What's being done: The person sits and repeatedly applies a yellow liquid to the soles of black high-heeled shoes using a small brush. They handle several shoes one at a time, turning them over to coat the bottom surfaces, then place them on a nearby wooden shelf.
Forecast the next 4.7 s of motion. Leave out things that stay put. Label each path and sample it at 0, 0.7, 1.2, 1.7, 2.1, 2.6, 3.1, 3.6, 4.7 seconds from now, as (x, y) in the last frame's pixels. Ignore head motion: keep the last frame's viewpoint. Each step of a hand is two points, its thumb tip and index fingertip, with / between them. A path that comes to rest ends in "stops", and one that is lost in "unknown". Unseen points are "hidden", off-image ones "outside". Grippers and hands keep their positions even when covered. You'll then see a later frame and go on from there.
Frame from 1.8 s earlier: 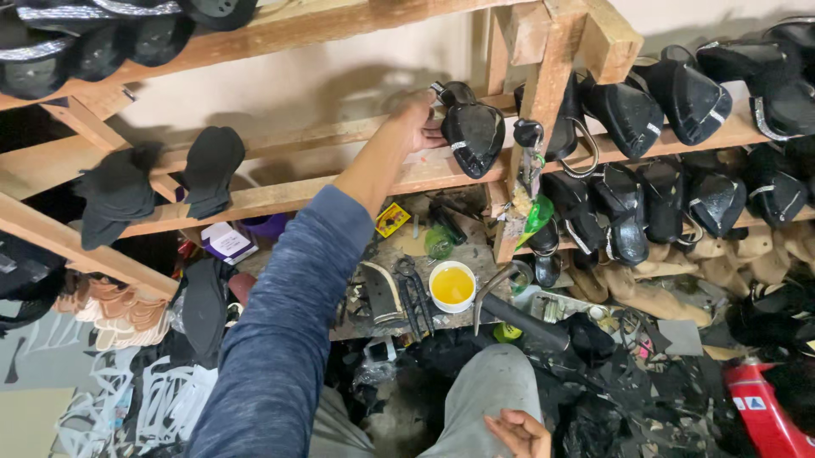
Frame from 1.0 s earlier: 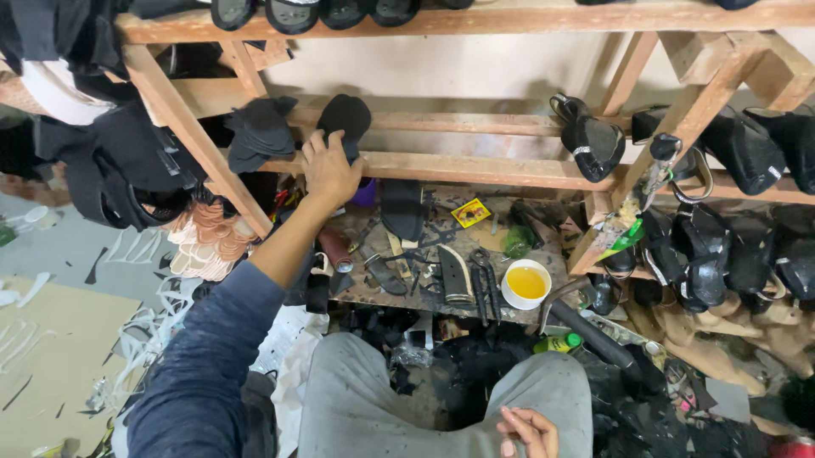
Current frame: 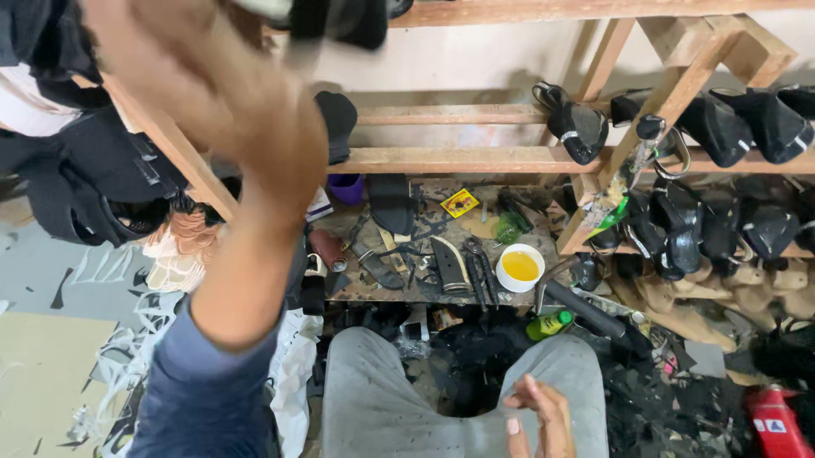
black high-heeled shoe with rhinestone straps: (339, 22) (445, 374) (452, 405) (472, 400) (429, 386) (433, 378) (475, 391) (467, 409) (453, 388)
left hand: outside (422, 362)/(418, 313) (427, 343)/(442, 344) (422, 367)/(453, 365) (379, 362)/(427, 328) (390, 353)/(410, 349) (443, 365)/(451, 351) (425, 357)/(433, 366) (405, 350)/(412, 353)
right hand: (510, 414)/(534, 375) (450, 443)/(547, 344) (468, 360)/(549, 290) (498, 304)/(565, 258) (508, 270)/(520, 250) (500, 275)/(503, 283) (463, 336)/(520, 253) (457, 348)/(525, 262) (445, 418)/(429, 358)

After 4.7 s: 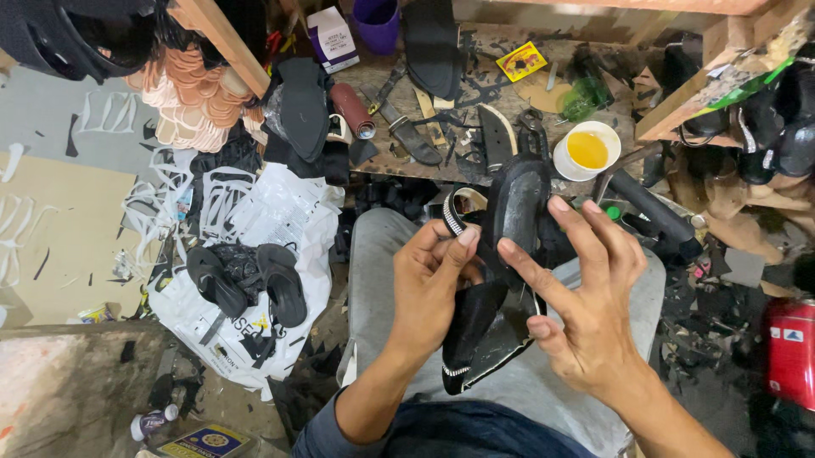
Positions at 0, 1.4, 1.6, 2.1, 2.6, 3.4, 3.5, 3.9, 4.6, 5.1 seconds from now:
black high-heeled shoe with rhinestone straps: (499, 280) (487, 267) (485, 267) (486, 274) (497, 288) (486, 277) (488, 278) (505, 287) (450, 261) (471, 245)
left hand: (468, 236)/(474, 239) (454, 222)/(461, 225) (454, 223)/(461, 228) (456, 232)/(463, 237) (470, 240)/(470, 245) (462, 233)/(465, 240) (466, 236)/(469, 244) (445, 250)/(506, 267) (408, 263)/(436, 245) (446, 256)/(454, 239)
right hand: (528, 320)/(505, 248) (513, 329)/(503, 277) (513, 351)/(490, 303) (519, 334)/(497, 295) (532, 307)/(507, 274) (508, 349)/(486, 311) (521, 344)/(509, 294) (562, 191)/(635, 119) (571, 153)/(591, 153) (516, 286)/(485, 225)

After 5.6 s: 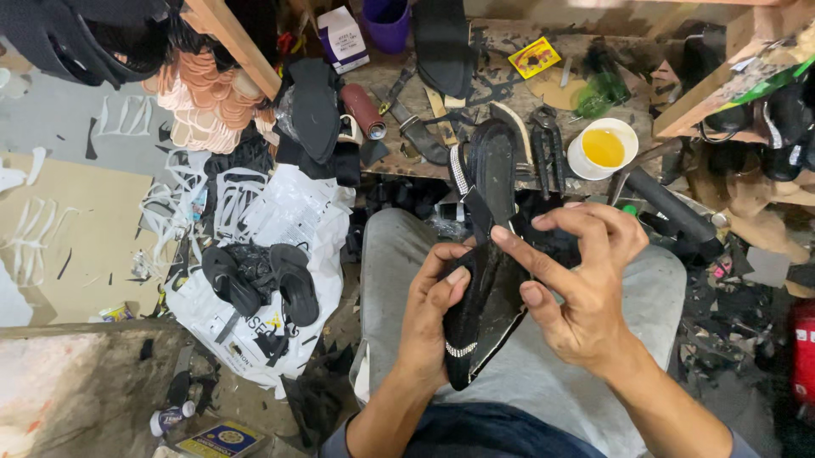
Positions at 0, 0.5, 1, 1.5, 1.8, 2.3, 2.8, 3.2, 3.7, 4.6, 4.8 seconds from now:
black high-heeled shoe with rhinestone straps: (485, 258) (480, 260) (479, 270) (483, 281) (487, 282) (470, 283) (479, 262) (495, 252) (497, 261) stops
left hand: (460, 271)/(466, 254) (448, 267)/(475, 243) (447, 263)/(469, 258) (450, 262)/(471, 262) (453, 257)/(481, 258) (424, 262)/(465, 251) (437, 245)/(470, 235) (451, 235)/(474, 226) (453, 245)/(473, 235) stops
right hand: (521, 287)/(503, 236) (509, 327)/(492, 272) (503, 334)/(481, 276) (497, 351)/(478, 301) (498, 363)/(479, 316) (585, 167)/(599, 154) (593, 147)/(613, 150) (553, 299)/(517, 245) (514, 324)/(499, 258) (500, 356)/(482, 294) (500, 365)/(481, 303)

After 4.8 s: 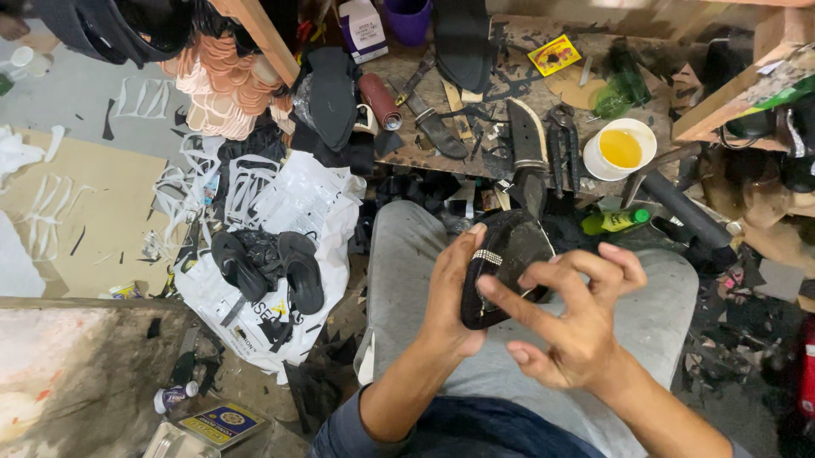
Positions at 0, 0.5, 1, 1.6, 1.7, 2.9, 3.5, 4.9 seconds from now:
black high-heeled shoe with rhinestone straps: (508, 257) (507, 259) (508, 262) (507, 263) (507, 263) (489, 230) (466, 251) (506, 260)
left hand: (463, 237)/(483, 230) (472, 235)/(494, 231) (475, 232)/(492, 234) (474, 234)/(490, 239) (474, 238)/(489, 240) (515, 307)/(458, 200) (433, 275)/(444, 208) (504, 319)/(493, 215)
right hand: (506, 350)/(490, 289) (513, 348)/(492, 293) (509, 353)/(485, 309) (504, 337)/(484, 303) (507, 338)/(486, 302) (563, 263)/(560, 211) (606, 153)/(626, 139) (559, 261)/(521, 181)

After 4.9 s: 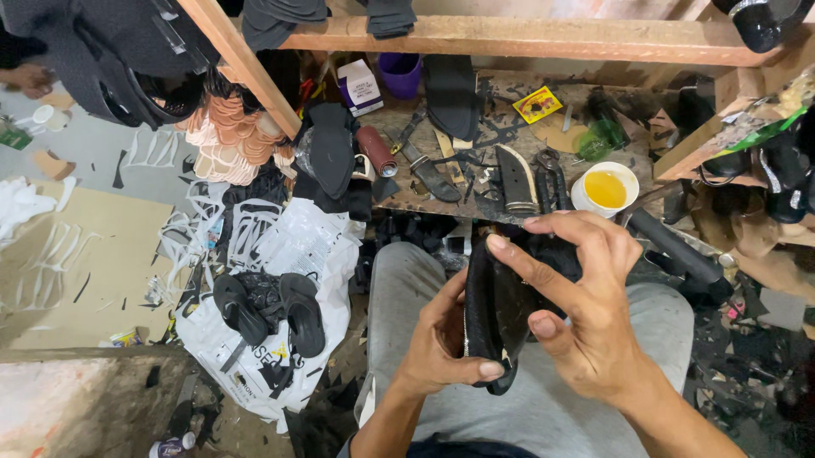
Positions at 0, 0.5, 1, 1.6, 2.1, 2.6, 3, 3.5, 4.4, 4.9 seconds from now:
black high-heeled shoe with rhinestone straps: (497, 309) (497, 322) (496, 331) (501, 336) (474, 340) (484, 333) (507, 331) (506, 341) (500, 348) (483, 339)
left hand: (496, 368)/(482, 264) (487, 375)/(481, 264) (481, 376)/(482, 266) (481, 388)/(490, 277) (439, 329)/(462, 268) (448, 312)/(460, 253) (486, 331)/(484, 268) (468, 334)/(490, 270) (471, 321)/(484, 269) (451, 342)/(456, 294)
right hand: (535, 321)/(500, 242) (517, 325)/(506, 254) (516, 355)/(502, 290) (525, 299)/(511, 257) (611, 182)/(623, 164) (597, 196)/(594, 213) (537, 340)/(526, 250) (547, 342)/(521, 266) (532, 380)/(506, 309) (617, 186)/(621, 172)

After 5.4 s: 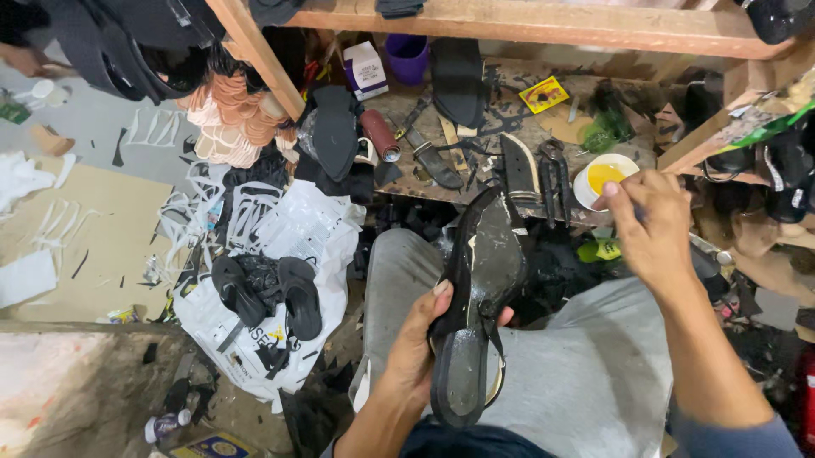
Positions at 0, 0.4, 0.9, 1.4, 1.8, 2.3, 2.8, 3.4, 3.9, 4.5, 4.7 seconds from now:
black high-heeled shoe with rhinestone straps: (478, 303) (500, 308) (497, 316) (494, 313) (493, 306) (491, 303) (489, 301) (486, 291) (464, 302) (490, 264) (498, 261)
left hand: (444, 287)/(481, 278) (468, 277)/(502, 281) (466, 284)/(507, 289) (459, 278)/(492, 286) (454, 273)/(489, 277) (451, 269)/(487, 271) (448, 268)/(487, 267) (448, 261)/(478, 261) (425, 292)/(464, 279) (446, 245)/(482, 241) (451, 239)/(488, 237)
right hand: (603, 191)/(598, 207) (528, 312)/(511, 247) (539, 303)/(513, 250) (522, 331)/(501, 283) (510, 369)/(484, 309) (500, 390)/(476, 327) (497, 384)/(472, 337) (489, 344)/(472, 313) (590, 198)/(605, 185) (503, 354)/(483, 302) (470, 378)/(470, 297)

